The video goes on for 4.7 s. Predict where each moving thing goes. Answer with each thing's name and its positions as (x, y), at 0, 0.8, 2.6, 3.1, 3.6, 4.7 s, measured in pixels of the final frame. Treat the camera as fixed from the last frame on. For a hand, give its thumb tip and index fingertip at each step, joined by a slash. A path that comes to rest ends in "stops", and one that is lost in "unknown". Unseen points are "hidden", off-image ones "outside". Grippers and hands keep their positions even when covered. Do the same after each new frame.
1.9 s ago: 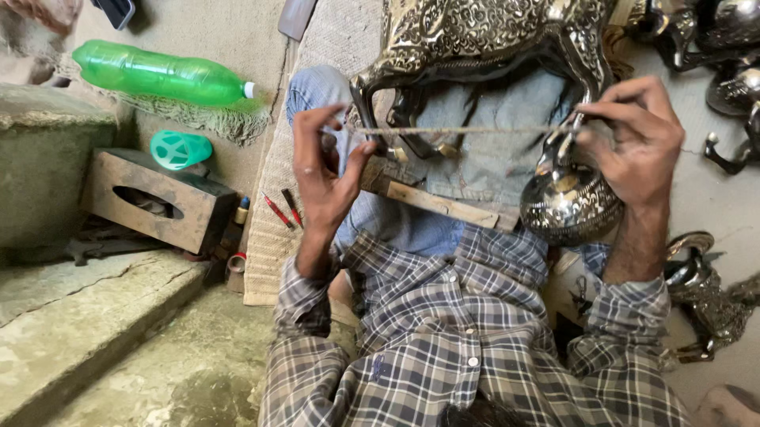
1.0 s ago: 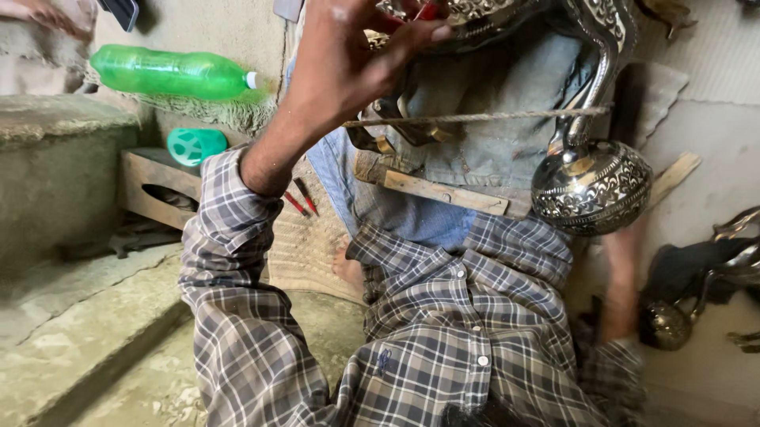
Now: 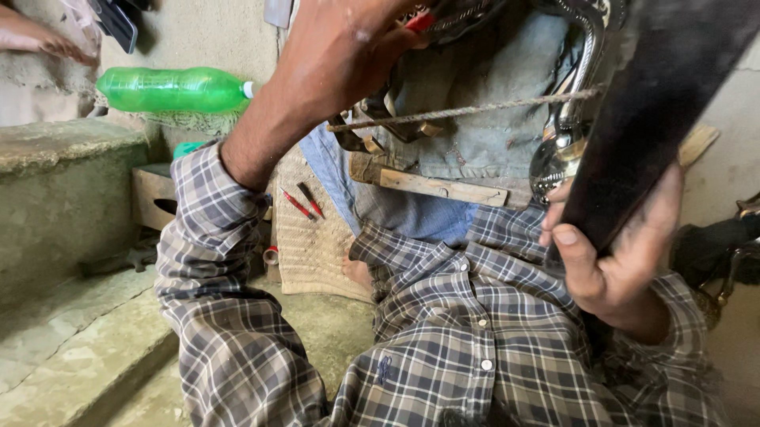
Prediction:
dark wooden mallet bar: (651, 113) (578, 88) (604, 117) (583, 110) (602, 99) (556, 89)
small metal chisel with red grip: (420, 21) (422, 19) (428, 29) (435, 21) hidden (438, 30)
left hand: (411, 42)/outside (408, 34)/outside (412, 41)/(445, 3) (415, 42)/outside unknown
right hand: (562, 215)/(651, 138) (560, 179)/(644, 101) (570, 188)/(661, 112) (568, 181)/(686, 105) (569, 178)/(656, 101) (588, 173)/(682, 103)

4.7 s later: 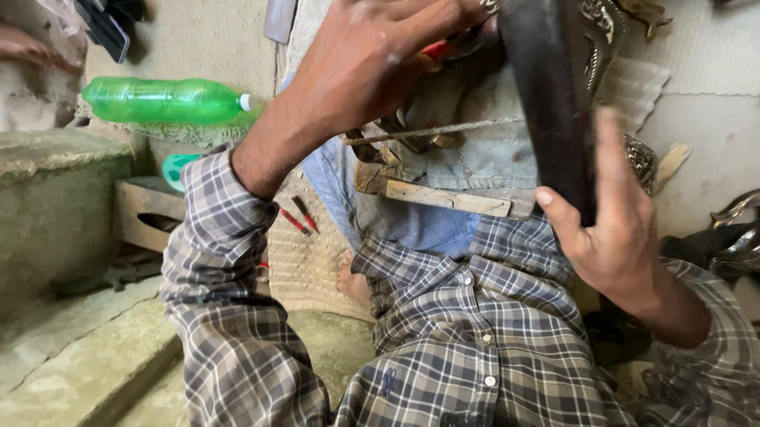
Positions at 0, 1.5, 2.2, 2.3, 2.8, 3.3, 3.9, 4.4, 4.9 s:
dark wooden mallet bar: (550, 107) (580, 102) (667, 115) (572, 105) (559, 104) (677, 148) (622, 130) (621, 126) (582, 106)
small metal chisel with red grip: (442, 49) (439, 56) (463, 56) (461, 58) (456, 62) (414, 41) (453, 44) (459, 59) (458, 60)
left hand: (424, 59)/(462, 17) (423, 69)/(465, 21) (432, 72)/(474, 24) (431, 74)/(471, 26) (429, 72)/(473, 29) (408, 53)/(422, 15) (433, 65)/(471, 14) (432, 75)/(470, 29) (433, 72)/(473, 28)
right hand: (582, 186)/(667, 121) (578, 186)/(685, 101) (592, 186)/(623, 145) (569, 188)/(633, 124) (570, 191)/(650, 115) (600, 204)/(664, 130) (577, 207)/(649, 134) (568, 216)/(659, 158) (562, 203)/(642, 142)

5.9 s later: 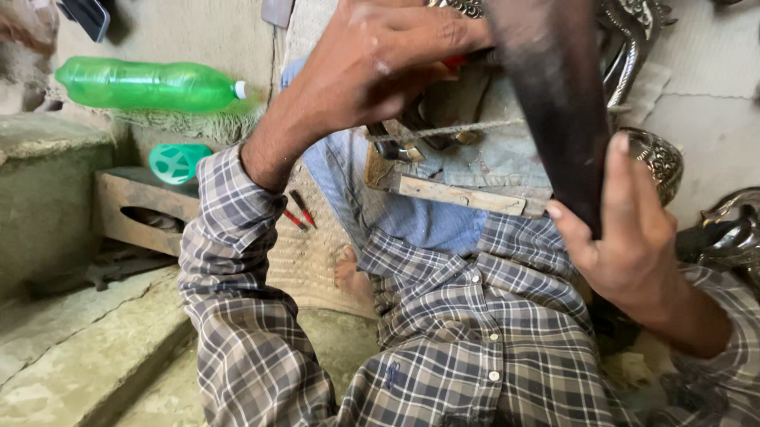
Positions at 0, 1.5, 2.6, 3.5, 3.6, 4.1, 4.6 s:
dark wooden mallet bar: (556, 101) (584, 98) (540, 83) (527, 53) (610, 62) (663, 65) (607, 52)
small metal chisel with red grip: (458, 61) (460, 65) (440, 73) (455, 71) (456, 71) (455, 56) (448, 57)
left hand: (441, 70)/(490, 31) (432, 75)/(476, 47) (430, 70)/(457, 64) (417, 70)/(463, 54) (423, 68)/(466, 53) (425, 66)/(462, 32) (441, 67)/(459, 35)
right hand: (564, 208)/(641, 145) (583, 201)/(669, 136) (586, 187)/(648, 119) (600, 177)/(666, 104) (600, 174)/(661, 100) (603, 168)/(683, 86) (602, 158)/(664, 75)

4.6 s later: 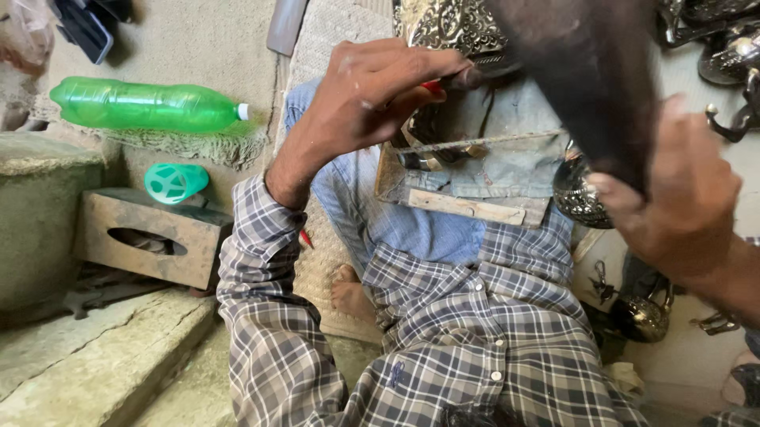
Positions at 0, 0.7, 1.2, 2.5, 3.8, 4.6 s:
dark wooden mallet bar: (584, 83) (702, 71) (553, 74) (598, 62) (517, 96) (501, 72)
small metal chisel with red grip: (446, 84) (437, 85) (426, 89) (409, 89) hidden hidden
left hand: (438, 93)/(459, 65) (420, 95)/(449, 61) (417, 97)/(446, 63) (410, 101)/(425, 71) (396, 105)/(409, 80) (395, 100)/(386, 70)
right hand: (585, 176)/(634, 103) (617, 125)/(632, 112) (623, 126)/(623, 73) (615, 122)/(609, 69) (627, 125)/(600, 75) (610, 110)/(566, 31)

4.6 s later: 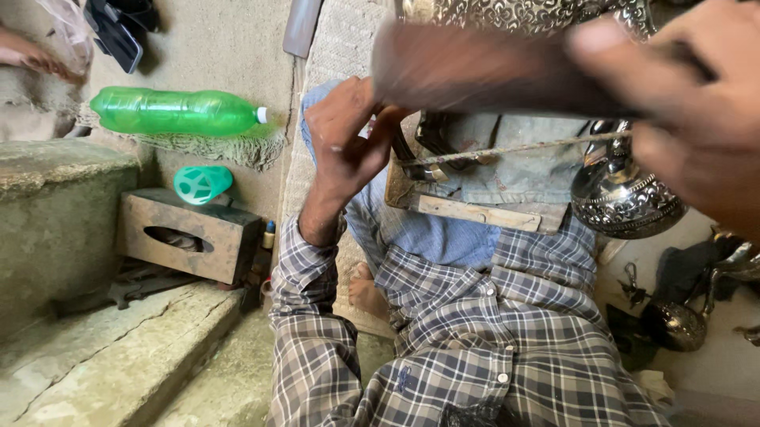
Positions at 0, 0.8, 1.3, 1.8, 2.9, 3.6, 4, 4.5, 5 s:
dark wooden mallet bar: (517, 74) (499, 48) (479, 73) (487, 96) (432, 121) (457, 119) (456, 127) (445, 138) (457, 140)
small metal chisel with red grip: hidden (387, 114) (378, 139) hidden hidden hidden hidden hidden hidden
left hand: (409, 102)/(399, 74) (386, 126)/(383, 102) (378, 139)/(379, 126) (383, 145)/(372, 118) (365, 179)/(348, 163) (371, 186)/(346, 176) (375, 197)/(355, 189) (372, 199)/(337, 200) (373, 200)/(340, 191)
right hand: (635, 112)/(584, 33) (609, 84)/(547, 15) (602, 86)/(534, 32) (599, 87)/(519, 55) (561, 125)/(487, 86) (557, 110)/(481, 93) (553, 112)/(474, 103) (562, 125)/(473, 112) (560, 116)/(463, 111)

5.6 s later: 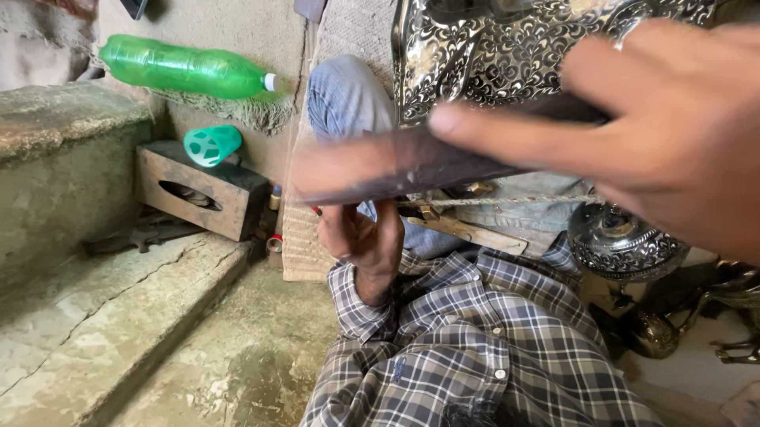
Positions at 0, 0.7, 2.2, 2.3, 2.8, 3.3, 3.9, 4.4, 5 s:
dark wooden mallet bar: (445, 154) (450, 157) (400, 155) (433, 160) (417, 158) (416, 137) (465, 159) (458, 136) (489, 127)
small metal chisel with red grip: hidden hidden (364, 204) (365, 203) (372, 198) (379, 193) (365, 195) (372, 167) (375, 198)
left hand: (378, 179)/(337, 176) (380, 183)/(351, 173) (396, 192)/(355, 181) (395, 193)/(358, 184) (396, 197)/(353, 190) (404, 193)/(362, 180) (385, 196)/(352, 174) (386, 175)/(359, 154) (402, 192)/(353, 186)
right hand: (577, 150)/(474, 129) (560, 138)/(451, 122) (562, 143)/(465, 136) (557, 145)/(450, 133) (570, 154)/(456, 143) (567, 140)/(471, 125) (551, 194)/(476, 130) (508, 221)/(501, 153) (567, 232)/(540, 114)

